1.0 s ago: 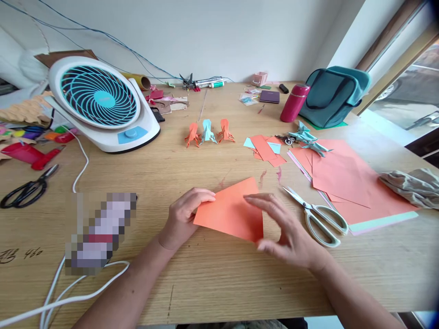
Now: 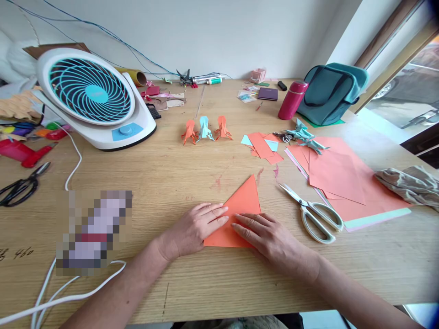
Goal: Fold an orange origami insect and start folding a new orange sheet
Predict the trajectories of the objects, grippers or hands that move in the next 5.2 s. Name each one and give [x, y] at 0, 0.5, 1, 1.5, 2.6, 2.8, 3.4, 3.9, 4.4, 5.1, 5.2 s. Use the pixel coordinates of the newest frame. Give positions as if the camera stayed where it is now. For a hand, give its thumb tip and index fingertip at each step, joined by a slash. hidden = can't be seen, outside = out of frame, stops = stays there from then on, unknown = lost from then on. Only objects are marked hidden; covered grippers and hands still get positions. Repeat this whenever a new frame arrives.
orange paper sheet: [239, 214] [239, 211] [238, 204] [240, 205] [246, 199] [246, 199] [246, 198] [247, 198] [245, 198] [229, 193] [229, 190]
left hand: [209, 227]/[232, 220] [223, 238]/[228, 226] [222, 211]/[224, 209] [225, 206]/[224, 206] [236, 230]/[249, 218] [235, 231]/[249, 216] [234, 232]/[249, 216] [235, 231]/[250, 215] [232, 221]/[248, 211] [212, 191]/[220, 181] [212, 190]/[218, 180]
right hand: [248, 239]/[232, 227] [260, 234]/[242, 224] [254, 209]/[250, 205] [254, 204]/[247, 200] [262, 200]/[255, 194] [270, 207]/[260, 202] [276, 224]/[258, 215] [271, 217]/[263, 214] [262, 215]/[262, 217] [259, 197]/[256, 183] [254, 203]/[254, 183]

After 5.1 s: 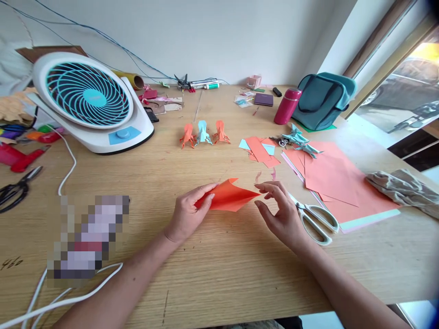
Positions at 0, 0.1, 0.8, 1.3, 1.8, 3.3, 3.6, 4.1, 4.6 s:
orange paper sheet: [228, 196] [228, 194] [242, 206] [245, 208] [247, 210] [247, 196] stops
left hand: [212, 195]/[219, 185] [212, 194]/[217, 184] [231, 216]/[235, 196] [229, 218]/[242, 202] [229, 218]/[242, 206] [219, 202]/[220, 192] [217, 199]/[216, 193] [214, 198]/[216, 194] [213, 197]/[216, 196]
right hand: [258, 200]/[255, 187] [253, 207]/[254, 187] [247, 205]/[254, 210] [253, 203]/[257, 201] [255, 206]/[253, 201] [282, 186]/[282, 188] [286, 190]/[287, 192] stops

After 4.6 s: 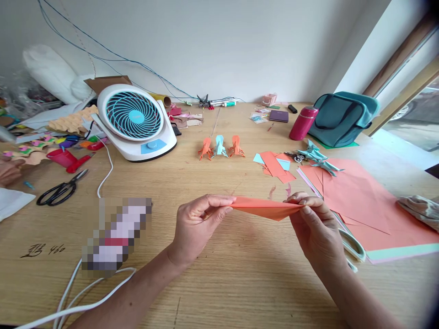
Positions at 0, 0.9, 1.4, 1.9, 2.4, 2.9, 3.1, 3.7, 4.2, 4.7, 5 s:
orange paper sheet: [266, 208] [253, 226] [253, 233] [254, 232] [255, 230] [255, 228] [256, 227] stops
left hand: [230, 207]/[233, 206] [222, 246]/[229, 251] [221, 259]/[229, 261] [232, 272]/[242, 257] [240, 277]/[255, 256] [255, 308]/[268, 259] [256, 309]/[267, 254] [256, 312]/[267, 253] [248, 302]/[263, 252] [244, 302]/[260, 252] [244, 301]/[260, 252]
right hand: [301, 206]/[302, 207] [289, 243]/[281, 243] [289, 256]/[278, 251] [296, 259]/[273, 248] [304, 257]/[277, 250] [303, 258]/[276, 251] [301, 259]/[277, 249] [295, 271]/[273, 252] [289, 273]/[268, 250] [285, 273]/[266, 251] [284, 273]/[266, 250]

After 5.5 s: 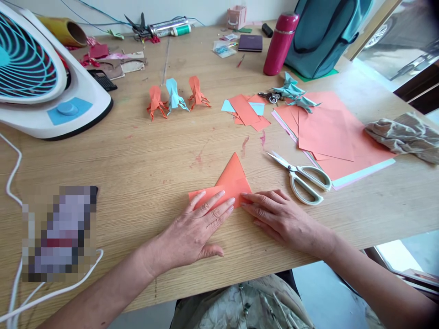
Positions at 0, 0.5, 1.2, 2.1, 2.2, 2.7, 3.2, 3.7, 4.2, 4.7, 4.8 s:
orange paper sheet: [229, 185] [229, 185] [224, 193] [224, 191] [224, 191] [225, 190] [225, 191] [224, 190] [214, 188] [211, 185] [210, 186]
left hand: [226, 256]/[234, 209] [227, 255]/[236, 209] [253, 296]/[244, 222] [254, 281]/[240, 219] [252, 283]/[241, 219] [251, 277]/[233, 217] [243, 267]/[223, 215] [212, 235]/[216, 217] [200, 224]/[213, 227] [211, 207]/[225, 202] [211, 208]/[224, 203]
right hand: [257, 220]/[241, 207] [267, 214]/[254, 199] [253, 219]/[235, 205] [253, 219]/[234, 206] [253, 220]/[234, 206] [254, 220]/[234, 208] [254, 219]/[234, 209] [253, 220]/[235, 210] [249, 203]/[229, 198] [245, 195]/[225, 193] [245, 195]/[225, 192]

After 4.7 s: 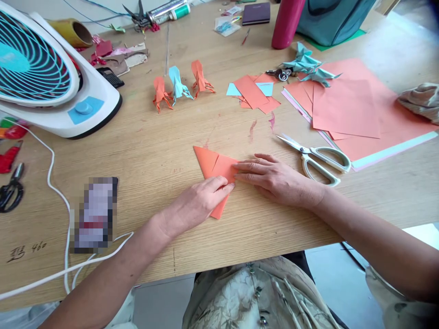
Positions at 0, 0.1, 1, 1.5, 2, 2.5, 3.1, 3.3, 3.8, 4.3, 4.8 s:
orange paper sheet: [218, 172] [218, 172] [217, 176] [217, 178] [217, 179] [221, 174] [218, 170] [225, 172] [233, 200] [234, 230] [231, 257]
left hand: [220, 193]/[233, 187] [220, 194]/[232, 188] [211, 213]/[226, 207] [202, 223]/[221, 214] [201, 229]/[219, 223] [215, 214]/[222, 202] [193, 198]/[211, 192] [194, 188]/[215, 183] [218, 171]/[215, 170] [236, 198]/[230, 204] [228, 223]/[225, 242]
right hand: [253, 180]/[232, 179] [253, 180]/[233, 178] [254, 181]/[232, 177] [255, 181]/[233, 177] [254, 181]/[233, 178] [250, 186]/[236, 179] [241, 186]/[232, 177] [246, 183]/[238, 183] [256, 187]/[250, 193] [249, 207]/[246, 220] [255, 232]/[249, 248]

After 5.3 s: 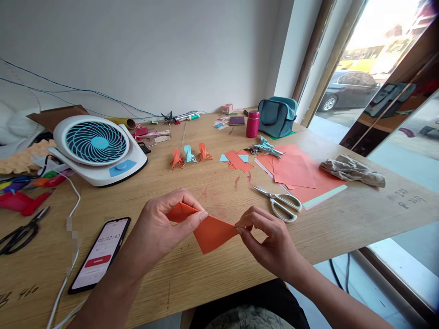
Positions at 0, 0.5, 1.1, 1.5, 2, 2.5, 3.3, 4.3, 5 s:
orange paper sheet: [209, 229] [211, 230] [212, 234] [213, 236] [218, 242] [220, 228] [219, 210] [220, 209] [219, 227]
left hand: [203, 212]/[197, 220] [200, 206]/[198, 213] [196, 198]/[199, 205] [202, 195]/[202, 203] [219, 198]/[217, 206] [224, 214]/[226, 209] [219, 203]/[220, 201] [217, 204]/[217, 211] [214, 208]/[220, 200]
right hand: [242, 229]/[240, 236] [244, 232]/[255, 244] [244, 238]/[257, 251] [245, 240]/[261, 252] [226, 225]/[234, 235] [232, 212]/[238, 223] [231, 216]/[233, 229] [241, 205]/[241, 221] [245, 208]/[239, 209]

